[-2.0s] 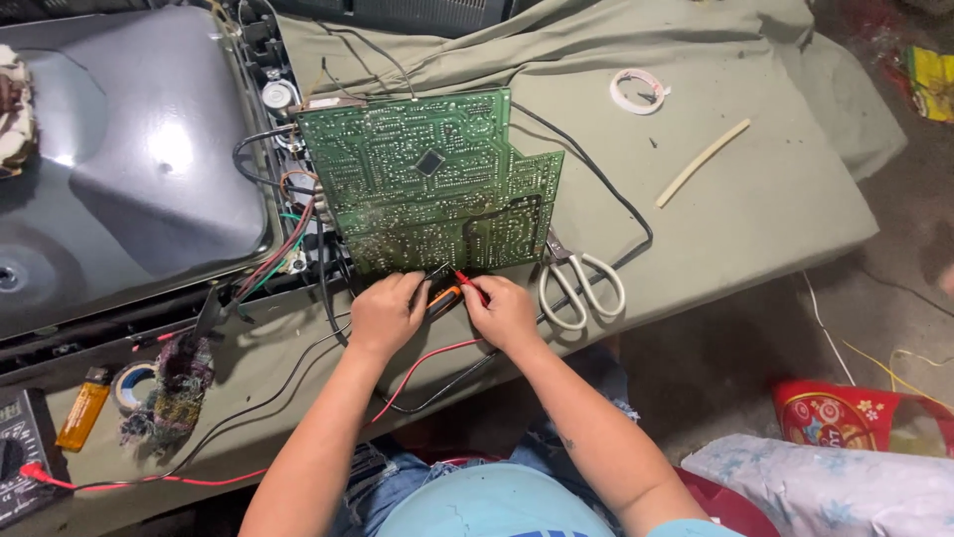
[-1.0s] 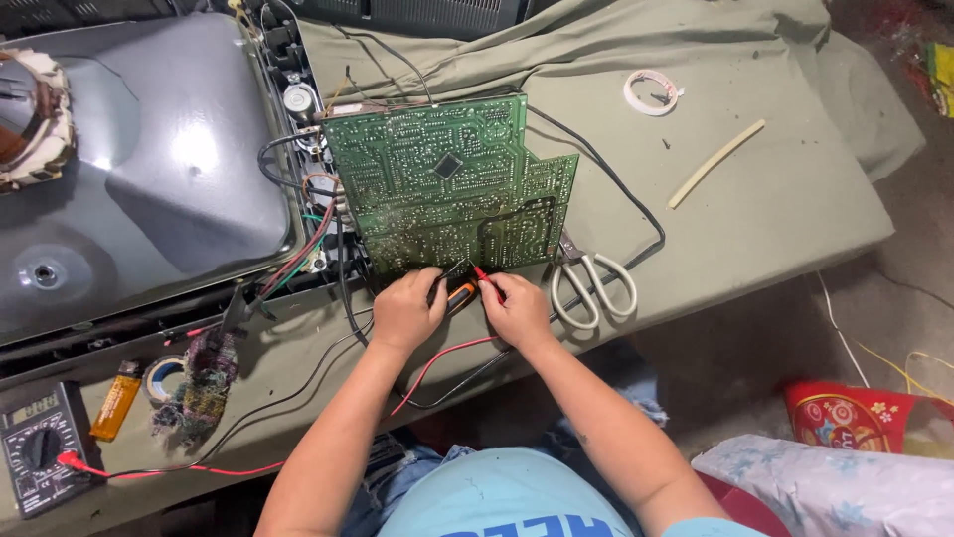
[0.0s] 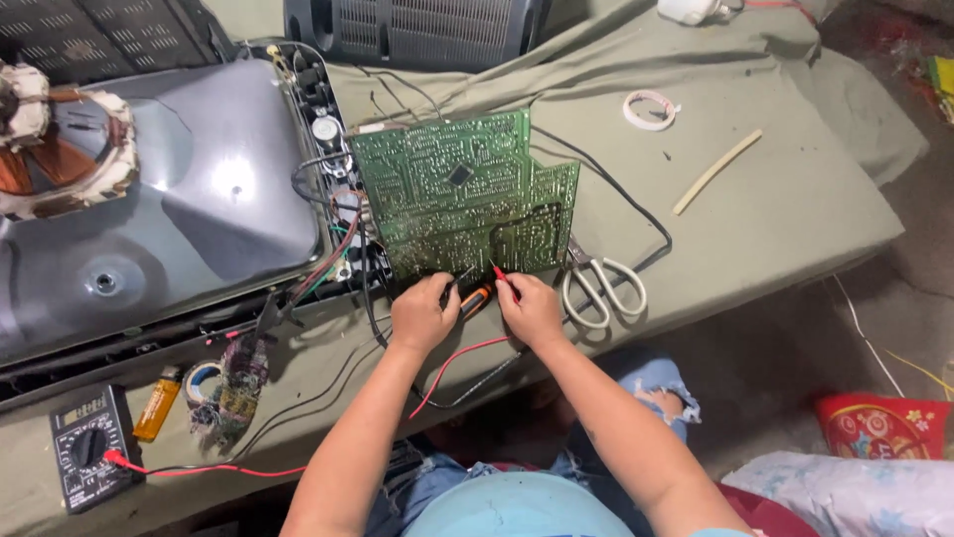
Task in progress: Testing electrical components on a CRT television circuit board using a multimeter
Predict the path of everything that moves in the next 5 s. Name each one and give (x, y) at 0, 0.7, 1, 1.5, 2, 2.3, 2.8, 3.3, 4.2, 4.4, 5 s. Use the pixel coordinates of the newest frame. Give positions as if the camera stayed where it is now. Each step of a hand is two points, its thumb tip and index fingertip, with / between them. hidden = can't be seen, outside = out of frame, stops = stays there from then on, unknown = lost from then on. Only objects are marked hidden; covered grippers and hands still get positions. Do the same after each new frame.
black multimeter probe: (449, 288) (444, 294) (448, 291) (446, 291) (443, 290) (442, 293) (442, 307) (443, 292) stops

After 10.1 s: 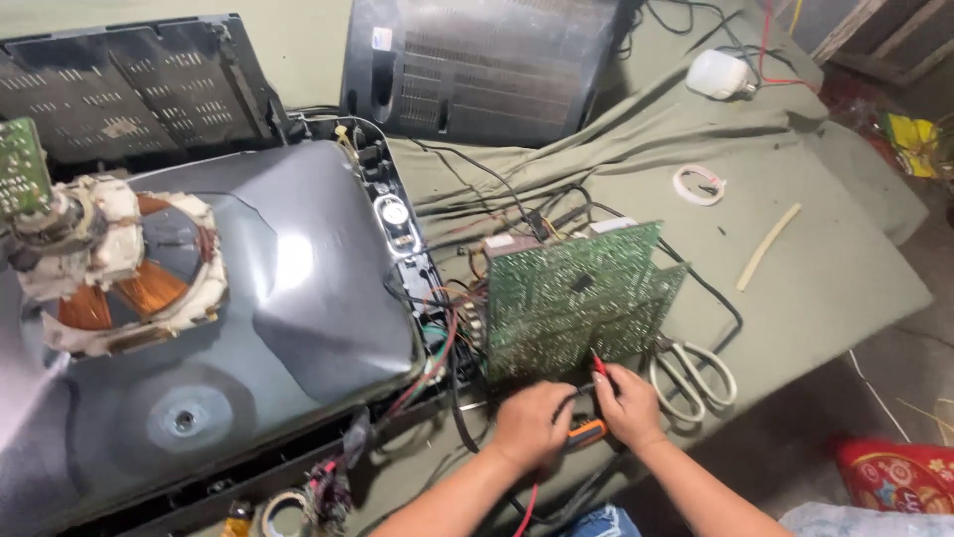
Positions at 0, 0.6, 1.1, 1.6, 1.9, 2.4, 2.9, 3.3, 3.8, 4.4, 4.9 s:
red multimeter probe: (602, 370) (602, 377) (600, 382) (609, 383) (611, 384) (605, 384) (605, 385) (631, 364) (639, 342) (589, 332) (589, 336)
black multimeter probe: (565, 403) (553, 394) (551, 398) (551, 398) (546, 395) (545, 395) (546, 398) (543, 383) (567, 358) (555, 447) (559, 462)
left hand: (570, 405)/(574, 392) (558, 398)/(555, 388) (555, 403)/(550, 393) (554, 403)/(549, 391) (553, 399)/(547, 388) (554, 396)/(549, 388) (553, 396)/(549, 386) (546, 386)/(553, 380) (543, 383)/(548, 354) (581, 470)/(570, 445) (552, 466)/(548, 453)
right hand: (599, 377)/(599, 379) (597, 384)/(597, 382) (596, 388)/(597, 385) (606, 393)/(601, 378) (606, 393)/(603, 374) (616, 394)/(603, 386) (614, 394)/(605, 387) (635, 380)/(626, 379) (613, 381)/(632, 358) (590, 354)/(578, 342) (587, 353)/(575, 345)

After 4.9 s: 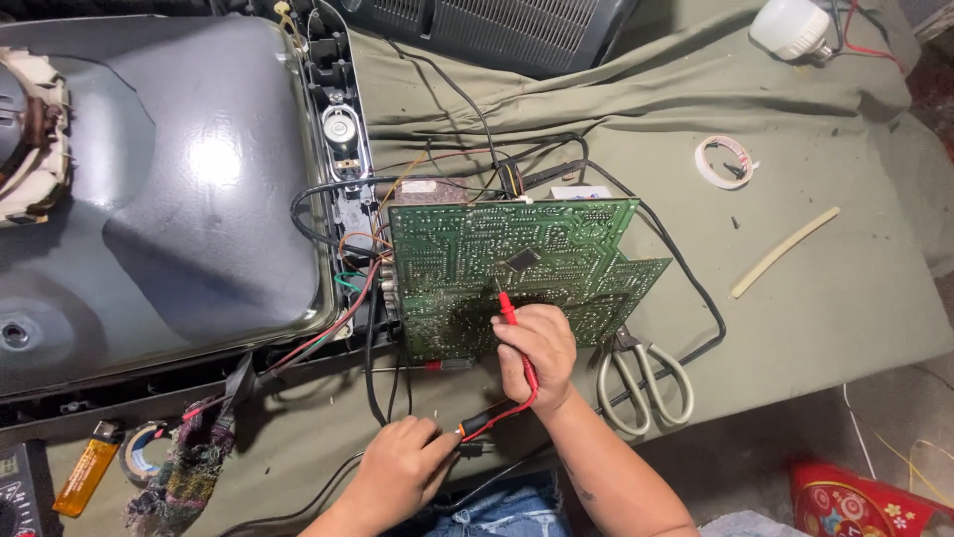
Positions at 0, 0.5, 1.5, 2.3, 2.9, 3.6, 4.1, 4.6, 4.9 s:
black multimeter probe: (464, 449) (416, 337) (473, 326) (471, 324) (453, 338) (461, 342) stops
left hand: (454, 452)/(455, 437) (420, 364)/(437, 364) (491, 348)/(482, 330) (481, 346)/(478, 326) (462, 340)/(457, 331) (469, 349)/(471, 335) (483, 347)/(481, 336) stops
right hand: (505, 346)/(494, 331) (508, 349)/(499, 333) (493, 352)/(486, 331) (498, 347)/(488, 330) (501, 350)/(486, 328) (507, 354)/(488, 336) (504, 364)/(488, 345) (512, 371)/(489, 349) (515, 372)/(490, 351)

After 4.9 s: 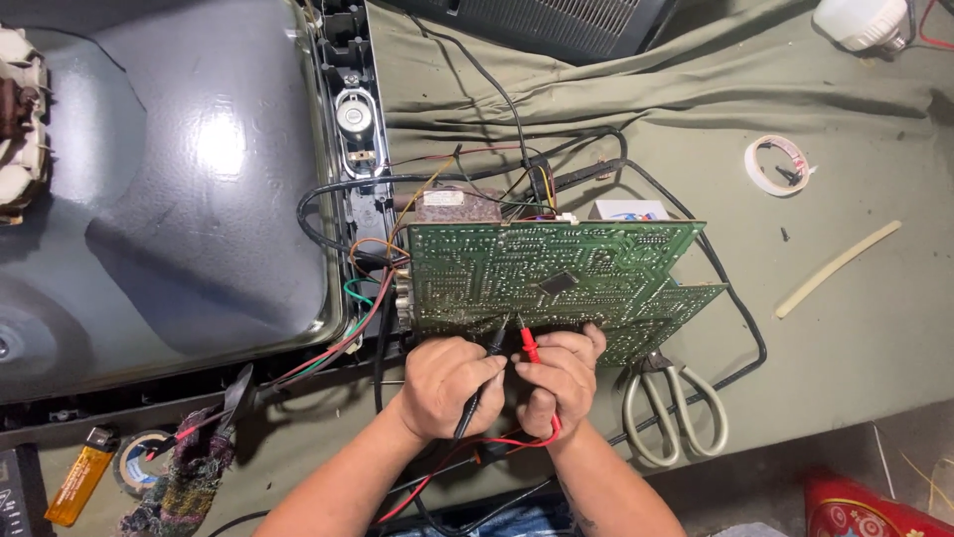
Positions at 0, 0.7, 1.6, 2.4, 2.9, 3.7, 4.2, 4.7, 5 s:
red multimeter probe: (532, 351) (531, 351) (544, 354) (538, 376) (542, 376) (511, 409) (500, 418) (502, 428) (501, 417)
black multimeter probe: (484, 373) (483, 376) (478, 397) (482, 400) (505, 388) (446, 423) (440, 432) stops
left hand: (503, 375)/(500, 369) (498, 381)/(504, 363) (483, 380)/(485, 382) (498, 394)/(504, 378) (519, 395)/(522, 380) (468, 426)/(468, 409) (465, 420)/(466, 409) (464, 412)/(458, 407) (462, 411)/(456, 412)
right hand: (542, 405)/(513, 375) (528, 396)/(514, 366) (536, 376)/(536, 363) (500, 405)/(527, 385) (507, 410)/(526, 381) (497, 436)/(493, 411) (491, 437)/(485, 420) (483, 421)/(487, 414) (484, 405)/(487, 401)

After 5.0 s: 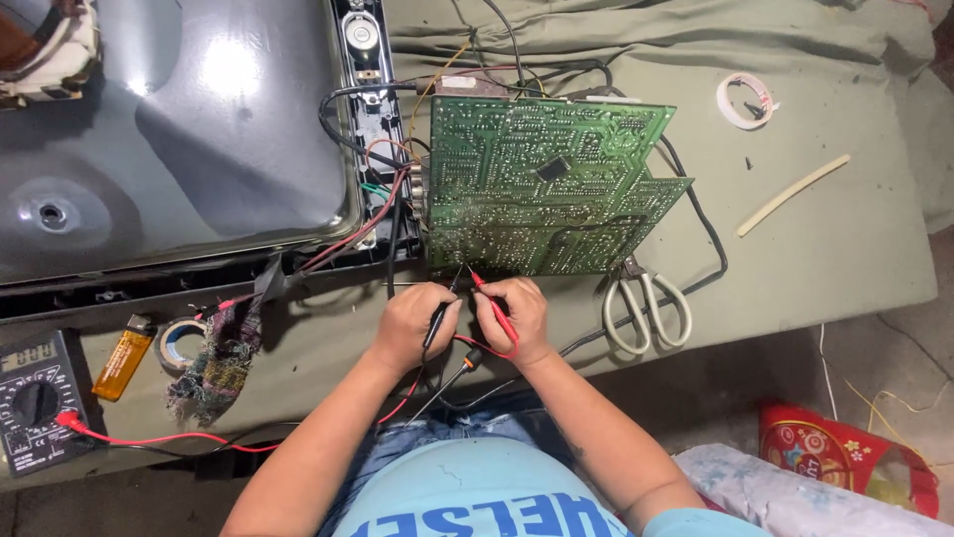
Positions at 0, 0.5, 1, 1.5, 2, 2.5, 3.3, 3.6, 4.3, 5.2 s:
red multimeter probe: (493, 304) (492, 303) (495, 306) (493, 297) (500, 307) (494, 304) (495, 309) (496, 311) (496, 310) (533, 328)
black multimeter probe: (438, 316) (437, 317) (436, 318) (438, 314) (437, 319) (440, 315) (440, 318) (440, 315) (439, 317) (373, 330)
left hand: (459, 301)/(455, 302) (457, 301)/(452, 301) (449, 303)/(448, 300) (455, 300)/(446, 292) (455, 303)/(451, 300) (460, 299)/(458, 291) (458, 300)/(454, 295) (457, 300)/(454, 296) (458, 302)/(453, 296) (393, 312)/(395, 300)
right hand: (479, 295)/(482, 291) (478, 293)/(480, 293) (476, 293)/(477, 287) (479, 288)/(482, 278) (482, 292)/(477, 275) (479, 292)/(474, 279) (482, 298)/(476, 283) (482, 298)/(479, 284) (478, 295)/(475, 281) (529, 321)/(514, 307)

